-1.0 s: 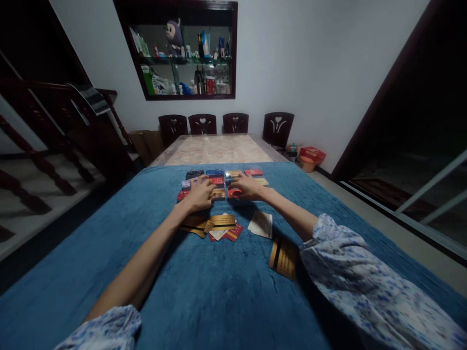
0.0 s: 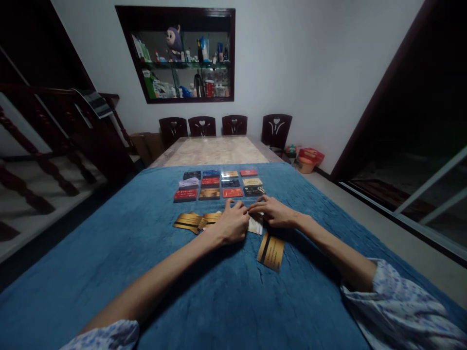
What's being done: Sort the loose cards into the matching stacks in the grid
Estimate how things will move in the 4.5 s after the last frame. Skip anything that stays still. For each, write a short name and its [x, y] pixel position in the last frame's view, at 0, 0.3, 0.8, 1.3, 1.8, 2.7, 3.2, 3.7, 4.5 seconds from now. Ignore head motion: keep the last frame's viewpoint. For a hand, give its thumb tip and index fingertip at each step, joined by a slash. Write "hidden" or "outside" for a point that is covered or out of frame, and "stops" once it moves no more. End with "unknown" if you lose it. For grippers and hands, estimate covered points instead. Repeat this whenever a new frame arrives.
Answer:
black card with white back: [255, 224] [254, 220] [253, 220] [253, 219] [254, 215] [252, 211] [255, 209] [256, 208] [256, 190]
left hand: [244, 226]/[246, 225] [254, 230]/[248, 226] [253, 233]/[244, 230] [249, 231]/[242, 233] [245, 216]/[246, 220] [237, 217]/[248, 208] [238, 215]/[248, 205] [243, 216]/[249, 199] [247, 198]/[248, 187]
right hand: [264, 217]/[246, 216] [262, 221]/[252, 217] [263, 223]/[256, 220] [263, 223]/[256, 223] [266, 212]/[257, 212] [263, 215]/[253, 205] [259, 215]/[254, 201] [263, 212]/[256, 196] [264, 197]/[259, 183]

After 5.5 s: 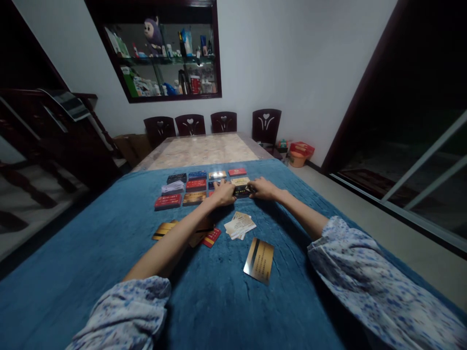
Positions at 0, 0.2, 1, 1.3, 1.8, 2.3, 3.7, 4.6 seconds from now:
gold card with black stripe: [164, 229] [164, 229] [164, 229] [164, 229] [164, 229] hidden [170, 235] [173, 233]
left hand: [234, 198]/[236, 193] [234, 199]/[237, 192] [228, 195]/[233, 193] [220, 198]/[224, 201] [208, 210]/[212, 212] [186, 227]/[189, 226] [170, 244]/[171, 250] [166, 237]/[174, 225]
right hand: [250, 197]/[247, 187] [250, 197]/[247, 187] [249, 194]/[248, 186] [247, 188]/[246, 190] [229, 191]/[227, 194] [206, 212]/[206, 215] [185, 238]/[185, 237] [190, 233]/[185, 222]

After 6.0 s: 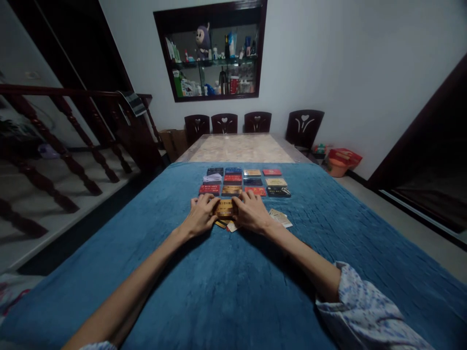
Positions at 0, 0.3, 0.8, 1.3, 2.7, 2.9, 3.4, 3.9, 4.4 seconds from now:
gold card with black stripe: [225, 207] [229, 197] [233, 188] stops
left hand: [215, 216]/[221, 201] [218, 207]/[224, 194] [223, 195]/[226, 189] [225, 196]/[225, 192] [224, 197]/[227, 190] [225, 195]/[228, 189] [232, 197]/[237, 192] [256, 214]/[259, 210] [271, 232]/[267, 227]
right hand: [234, 214]/[233, 201] [237, 204]/[237, 194] [241, 197]/[240, 191] [242, 195]/[241, 192] [242, 197]/[240, 189] [241, 197]/[240, 188] [253, 193]/[250, 191] [276, 214]/[273, 213] [284, 229]/[276, 220]

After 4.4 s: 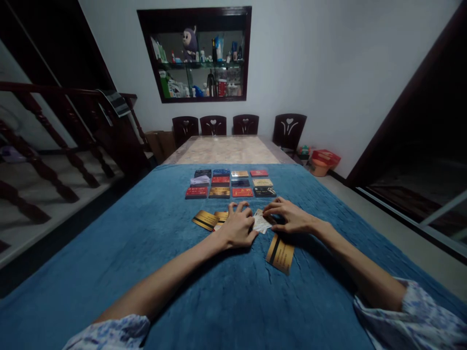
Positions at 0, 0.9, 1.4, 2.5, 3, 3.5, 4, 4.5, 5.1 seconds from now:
black card with white back: [261, 223] [262, 215] [260, 212] [263, 208] [266, 203] [266, 189] stops
left hand: [257, 233]/[254, 228] [250, 216]/[254, 217] [247, 213]/[257, 206] [253, 218]/[256, 203] [256, 211]/[257, 200] [259, 198]/[259, 189] [259, 194]/[258, 189] [259, 195]/[257, 192] [257, 196]/[257, 193]
right hand: [270, 229]/[262, 220] [270, 211]/[265, 212] [269, 210]/[262, 205] [270, 216]/[262, 199] [274, 211]/[267, 197] [275, 198]/[270, 187] [273, 195]/[271, 189] stops

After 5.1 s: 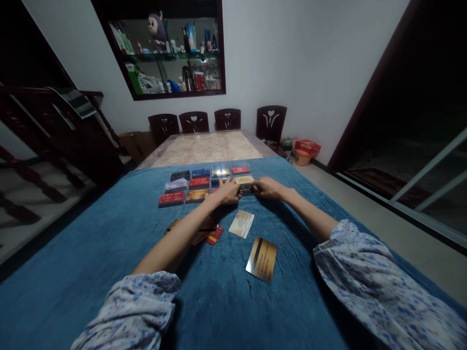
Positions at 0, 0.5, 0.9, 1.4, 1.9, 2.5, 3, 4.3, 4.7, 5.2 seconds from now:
gold card with black stripe: [172, 227] hidden hidden hidden [178, 236] [174, 237] [172, 235] [173, 230] [175, 229] [177, 228]
left hand: [239, 197]/[239, 193] [236, 195]/[236, 190] [220, 197]/[226, 195] [199, 210]/[206, 207] [172, 229]/[181, 224] [171, 238]/[182, 228] [170, 235]/[180, 231] [173, 233]/[181, 222] stops
right hand: [256, 193]/[251, 189] [258, 192]/[253, 185] [254, 187]/[252, 189] [230, 193]/[229, 196] [192, 228]/[191, 223] [188, 246]/[192, 237] [191, 233]/[195, 235] [196, 229]/[190, 217] [192, 232]/[189, 216] [192, 231]/[191, 215]

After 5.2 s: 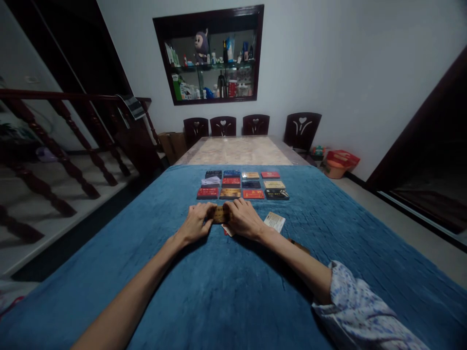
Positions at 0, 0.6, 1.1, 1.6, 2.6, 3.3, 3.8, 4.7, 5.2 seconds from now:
gold card with black stripe: [220, 214] [225, 209] [228, 193] stops
left hand: [211, 220]/[216, 210] [216, 218]/[221, 203] [219, 201]/[224, 191] [223, 197]/[225, 194] [222, 200]/[222, 196] [220, 199]/[223, 196] [220, 197]/[226, 191] [248, 214]/[253, 210] [280, 235]/[271, 227]
right hand: [226, 222]/[225, 207] [228, 218]/[229, 203] [237, 200]/[236, 192] [239, 198]/[239, 194] [239, 199]/[237, 195] [240, 198]/[238, 194] [238, 197]/[237, 190] [272, 210]/[264, 207] [285, 225]/[266, 218]

